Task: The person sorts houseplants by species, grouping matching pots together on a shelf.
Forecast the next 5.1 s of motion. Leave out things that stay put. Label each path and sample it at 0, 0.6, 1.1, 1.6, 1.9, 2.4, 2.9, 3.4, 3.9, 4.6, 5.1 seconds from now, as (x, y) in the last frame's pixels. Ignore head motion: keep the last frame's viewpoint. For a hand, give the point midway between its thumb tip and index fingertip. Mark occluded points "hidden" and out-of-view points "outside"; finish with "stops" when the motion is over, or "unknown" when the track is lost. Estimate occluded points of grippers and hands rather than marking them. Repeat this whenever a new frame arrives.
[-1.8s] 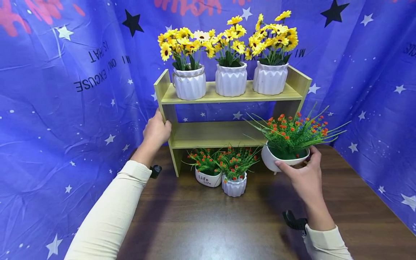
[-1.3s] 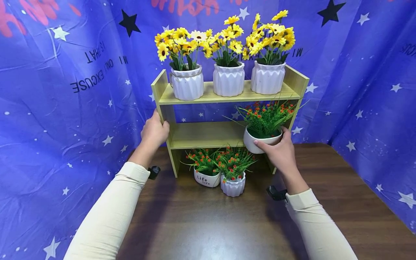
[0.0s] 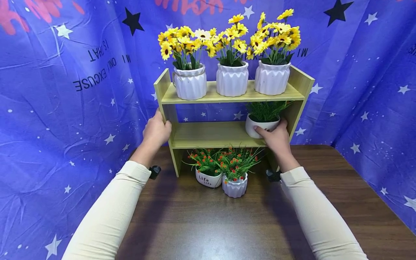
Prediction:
ribbed white pot with orange flowers: (235, 178) (235, 178) (235, 178) (235, 178) (235, 178) (234, 177) (235, 178) (238, 178) (243, 170) (237, 137) (232, 130)
right hand: (270, 121) (275, 151) (251, 175) (239, 179) (238, 179) (239, 181) (238, 180) (242, 180) (247, 174) (243, 141) (236, 131)

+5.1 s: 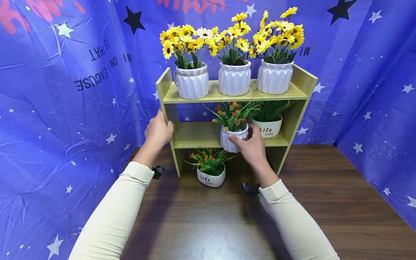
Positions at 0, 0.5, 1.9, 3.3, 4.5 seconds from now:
right hand: (238, 130) (233, 123) (232, 163) (216, 171) (220, 171)

